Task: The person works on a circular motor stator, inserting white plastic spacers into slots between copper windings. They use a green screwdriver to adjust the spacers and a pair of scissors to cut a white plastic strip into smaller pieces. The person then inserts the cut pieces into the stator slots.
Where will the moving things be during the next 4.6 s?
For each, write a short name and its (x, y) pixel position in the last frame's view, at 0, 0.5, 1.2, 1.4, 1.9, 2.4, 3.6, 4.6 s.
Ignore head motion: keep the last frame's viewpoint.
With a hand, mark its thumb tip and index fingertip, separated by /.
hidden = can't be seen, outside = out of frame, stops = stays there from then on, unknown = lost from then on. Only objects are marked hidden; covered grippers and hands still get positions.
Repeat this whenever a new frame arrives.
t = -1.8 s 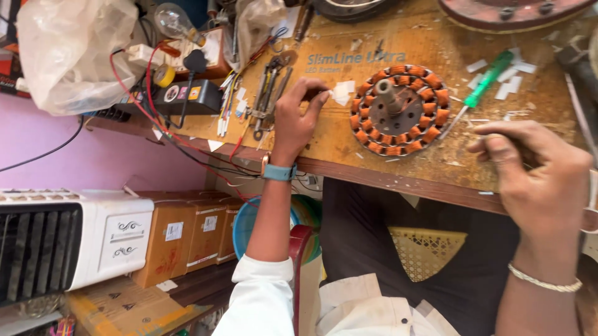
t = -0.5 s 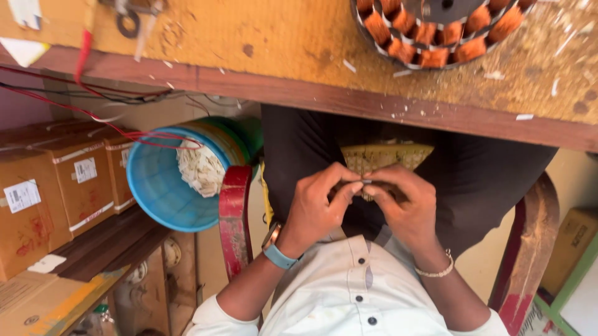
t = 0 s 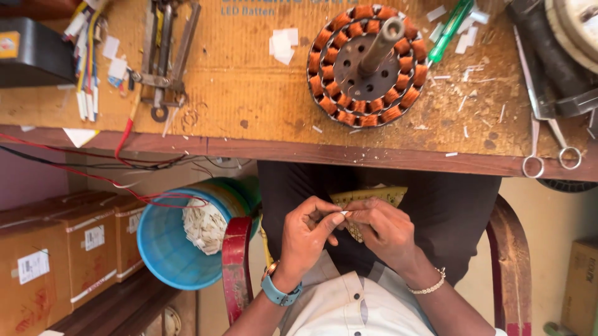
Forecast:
small white plastic spacer: (344, 214) (352, 219) (360, 216) (359, 217) (364, 213) (380, 227) (389, 217) (384, 218)
left hand: (340, 216)/(339, 214) (353, 226)/(343, 223) (357, 220)/(355, 209) (356, 224)/(355, 211) (359, 215)/(352, 211) (350, 149)/(314, 118) (350, 80)/(344, 62) (320, 30)/(323, 27)
right hand: (351, 216)/(355, 216) (361, 220)/(358, 211) (365, 214)/(364, 210) (363, 215)/(366, 210) (367, 226)/(363, 210) (393, 227)/(379, 224) (400, 217)/(390, 211) (393, 218)/(384, 213)

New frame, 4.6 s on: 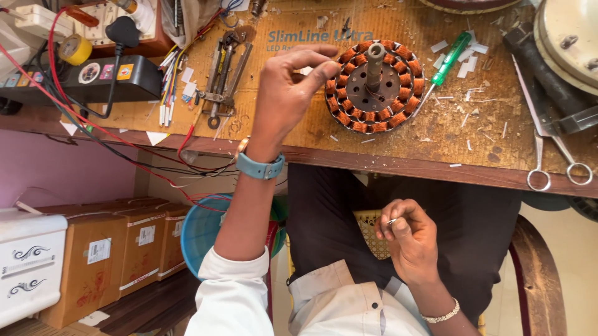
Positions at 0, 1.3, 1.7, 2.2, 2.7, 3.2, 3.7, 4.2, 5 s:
circular motor stator with copper windings: (375, 87) (326, 87) (360, 86) (357, 85) (351, 87) (350, 88) (330, 86) (331, 79) (312, 81)
small white plastic spacer: (392, 222) (394, 121) (398, 118) (403, 114) (403, 120) (411, 114) hidden hidden hidden
left hand: (334, 65)/(337, 63) (345, 140)/(339, 92) (361, 127)/(364, 103) (359, 115)/(375, 84) (355, 120)/(369, 94) (364, 133)/(364, 98) (335, 131)/(328, 92) (279, 98)/(275, 89) (363, 150)/(376, 134)
right hand: (400, 221)/(393, 219) (401, 124)/(405, 121) (410, 126)/(411, 122) (406, 106)/(408, 103) (412, 112)/(409, 110) (407, 110)/(428, 106) (395, 112)/(404, 102) (331, 128)/(325, 107) (415, 142)/(419, 141)

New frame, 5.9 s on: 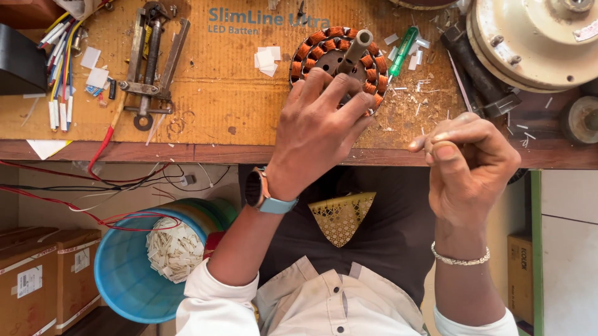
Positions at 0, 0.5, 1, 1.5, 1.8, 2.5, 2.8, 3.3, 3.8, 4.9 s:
circular motor stator with copper windings: (338, 73) (329, 75) (325, 67) stops
left hand: (370, 120)/(364, 103) (370, 129)/(366, 107) (367, 114)/(365, 97) (366, 116)/(366, 93) (367, 113)/(365, 99) (367, 116)/(365, 99) (364, 118)/(363, 97) (366, 118)/(360, 111) (364, 117)/(358, 113) (365, 114)/(366, 110)
right hand: (443, 143)/(437, 143) (461, 129)/(450, 141) (427, 103)/(426, 105) (392, 117)/(393, 117) (394, 117)/(396, 116) (385, 115)/(388, 111) (383, 114)/(384, 109) (388, 115)/(396, 102) (378, 192)/(361, 140) (401, 139)/(404, 126)

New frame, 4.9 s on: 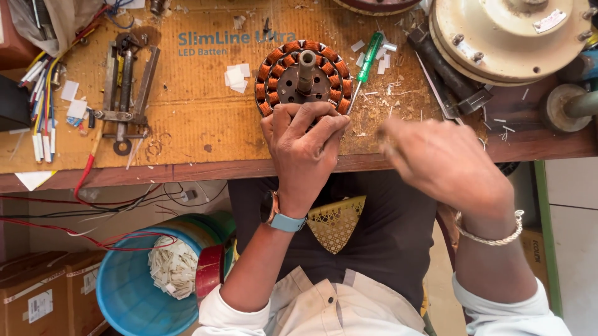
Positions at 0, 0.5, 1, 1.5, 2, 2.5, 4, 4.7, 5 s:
left hand: (346, 123)/(346, 119) (344, 124)/(346, 121) (341, 126)/(342, 123) (348, 123)/(344, 120) (347, 125)/(343, 122) (347, 127)/(346, 123) (307, 142)/(307, 119) (317, 130)/(310, 124) (240, 114)/(239, 115)
right hand: (387, 143)/(390, 130) (367, 185)/(373, 169) (373, 196)/(350, 142) (360, 145)/(361, 99) (407, 122)/(413, 97) (363, 129)/(369, 122) (320, 113)/(324, 96) (411, 113)/(397, 117) (407, 135)/(396, 130)

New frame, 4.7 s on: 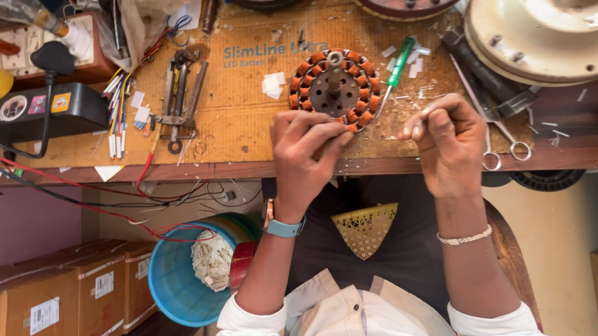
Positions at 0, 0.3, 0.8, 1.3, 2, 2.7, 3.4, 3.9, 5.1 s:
circular motor stator with copper windings: (335, 92) (331, 92) (338, 90) (344, 90) (344, 90) (344, 90) (325, 92) (316, 89) (312, 88)
left hand: (348, 134)/(341, 128) (279, 119)/(278, 120) (363, 137)/(357, 121) (368, 149)/(358, 127) (390, 177)/(391, 159) (341, 131)/(337, 121) (365, 129)/(357, 123) (358, 126)/(349, 97) (351, 121)/(341, 90)
right hand: (440, 116)/(427, 121) (437, 138)/(427, 133) (455, 113)/(439, 117) (444, 128)/(430, 126) (394, 173)/(405, 163) (419, 153)/(420, 147) (434, 122)/(444, 127) (385, 106)/(388, 112) (377, 112)/(381, 108)

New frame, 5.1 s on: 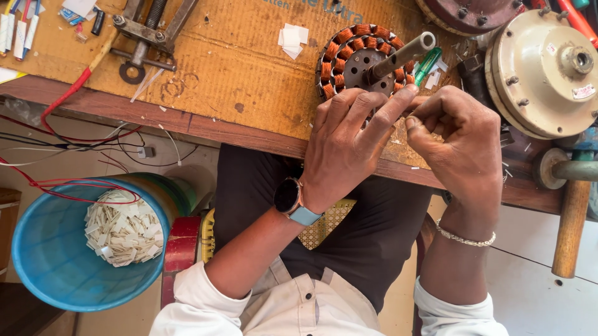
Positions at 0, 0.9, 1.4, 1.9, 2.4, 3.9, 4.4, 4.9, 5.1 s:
circular motor stator with copper windings: (366, 71) (369, 72) (369, 75) (374, 77) (384, 83) (402, 79) (382, 66) stops
left hand: (384, 122)/(409, 89) (398, 129)/(394, 111) (396, 127)/(391, 112) (397, 131)/(389, 122) (398, 131)/(392, 125) (399, 128)/(411, 121) (399, 120)/(400, 115) stops
right hand: (412, 122)/(419, 120) (408, 125)/(408, 119) (406, 131)/(409, 124) (451, 137)/(460, 108) (414, 205)/(398, 147) (409, 166)/(443, 95) (409, 148)/(417, 121) (402, 157)/(410, 142) (403, 162)/(405, 107)

